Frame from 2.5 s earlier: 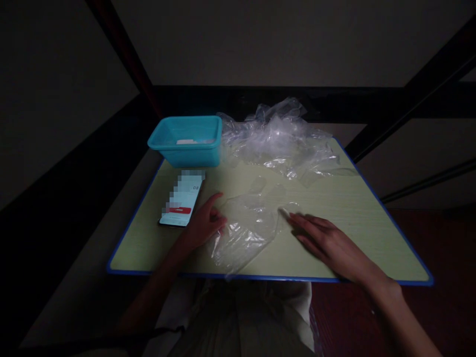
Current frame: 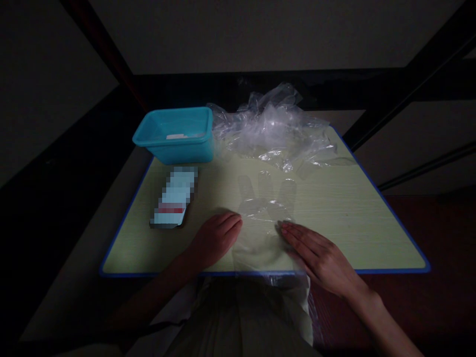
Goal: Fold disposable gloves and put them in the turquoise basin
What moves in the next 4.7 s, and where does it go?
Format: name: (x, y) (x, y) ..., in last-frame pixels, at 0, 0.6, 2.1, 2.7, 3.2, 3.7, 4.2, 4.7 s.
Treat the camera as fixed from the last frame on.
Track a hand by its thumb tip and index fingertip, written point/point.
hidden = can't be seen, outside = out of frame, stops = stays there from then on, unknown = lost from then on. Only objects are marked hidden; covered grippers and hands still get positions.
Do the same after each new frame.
clear disposable plastic glove: (264, 226) (266, 226) (264, 199) stops
left hand: (238, 229)/(244, 226) (239, 226)/(242, 226) (240, 205)/(239, 214) (241, 212)/(241, 203) stops
right hand: (291, 251)/(276, 229) (295, 243)/(277, 230) (286, 199)/(286, 209) (285, 211)/(289, 190) (281, 209)/(286, 189) (281, 207)/(284, 193) (282, 209)/(283, 193) (288, 211)/(298, 191)

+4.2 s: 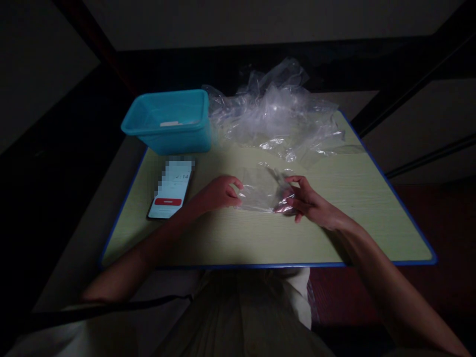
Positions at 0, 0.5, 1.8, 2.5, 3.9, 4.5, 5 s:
left hand: (239, 204)/(243, 195) (240, 203)/(241, 191) (270, 235)/(276, 201) (268, 239)/(278, 207) (264, 201)/(260, 176) (252, 204)/(258, 182) (241, 216)/(249, 213)
right hand: (284, 201)/(285, 184) (290, 203)/(302, 182) (274, 248)/(285, 206) (279, 258)/(293, 214) (265, 197)/(268, 175) (277, 208)/(270, 190) (292, 211)/(286, 216)

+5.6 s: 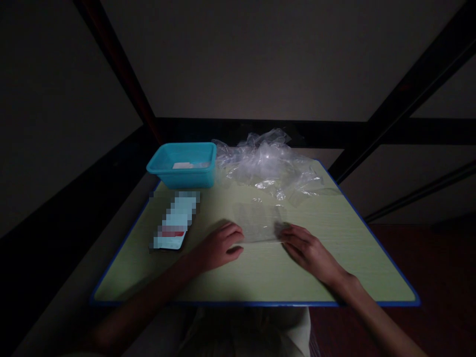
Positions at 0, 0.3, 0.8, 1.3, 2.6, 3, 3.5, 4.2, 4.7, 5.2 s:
clear disposable plastic glove: (260, 224) (261, 222) (274, 243) (262, 255) (259, 244) stops
left hand: (241, 247)/(244, 243) (237, 236)/(240, 240) (236, 240)/(240, 246) (240, 223)/(233, 225) (254, 241)/(255, 219) (254, 239)/(254, 217) (258, 241)/(256, 217) (258, 240)/(257, 218) (256, 237)/(255, 218) (235, 216)/(240, 206)
right hand: (285, 242)/(277, 243) (289, 238)/(283, 241) (317, 243)/(310, 249) (286, 222)/(287, 227) (266, 245)/(262, 218) (263, 245)/(261, 220) (255, 247)/(256, 216) (254, 243)/(255, 217) (254, 242)/(256, 217) (277, 220)/(272, 214)

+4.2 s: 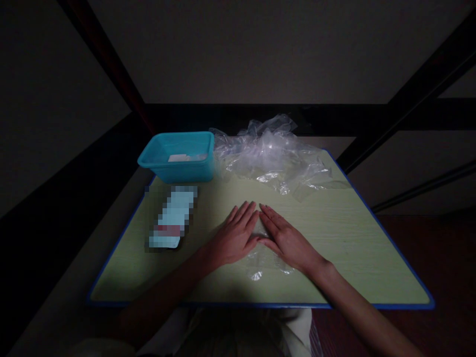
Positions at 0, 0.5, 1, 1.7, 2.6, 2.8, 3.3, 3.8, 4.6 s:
clear disposable plastic glove: (258, 243) (258, 243) (257, 243) (256, 245) (262, 241) (262, 242) (266, 238) (262, 233) (260, 230)
left hand: (259, 238)/(259, 214) (258, 234)/(257, 214) (235, 212)/(240, 202) (230, 209)/(236, 204) (226, 205)/(232, 202) (234, 216)/(241, 214) (262, 259)/(272, 258) (265, 276)/(265, 249) (242, 246)/(250, 250)
right hand: (256, 242)/(257, 213) (256, 242)/(258, 213) (281, 217)/(275, 211) (275, 224)/(280, 223) (293, 243)/(303, 238) (291, 266)/(293, 248) (297, 253)/(283, 245) (285, 259)/(270, 247) (282, 244)/(273, 242)

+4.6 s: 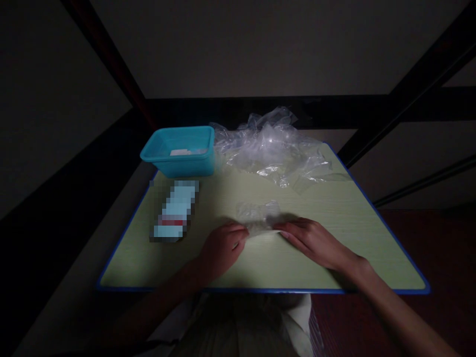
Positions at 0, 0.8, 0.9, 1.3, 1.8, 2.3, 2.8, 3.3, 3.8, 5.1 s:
clear disposable plastic glove: (260, 220) (260, 215) (260, 215) (259, 215) (257, 215) (257, 216) (259, 214) (259, 210) stops
left hand: (242, 236)/(250, 240) (244, 220)/(243, 227) (243, 220)/(241, 225) (236, 233)/(238, 216) (227, 228)/(236, 211) (226, 228)/(234, 207) (236, 218)/(244, 204) (271, 224)/(276, 214) (278, 240)/(275, 210) unknown
right hand: (281, 233)/(272, 232) (272, 207)/(271, 210) (272, 208)/(270, 206) (272, 208)/(268, 201) (273, 207)/(268, 200) (273, 207)/(270, 197) (281, 207)/(280, 195) (279, 206)/(280, 195) (278, 203)/(277, 195) (286, 240)/(279, 212)

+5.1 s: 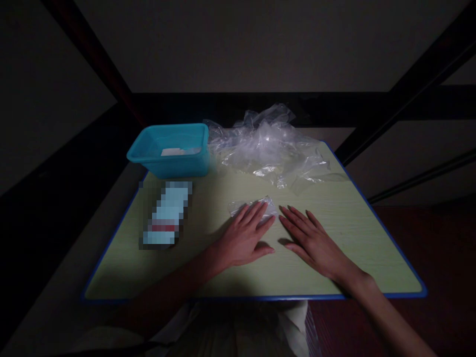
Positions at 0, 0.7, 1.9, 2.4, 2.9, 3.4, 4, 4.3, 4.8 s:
right hand: (283, 245)/(277, 216) (261, 237)/(263, 199) (261, 233)/(262, 199) (260, 233)/(261, 199) (274, 230)/(270, 225) (274, 222)/(267, 222) (277, 213)/(263, 206) (273, 204)/(267, 188) (263, 204)/(263, 174)

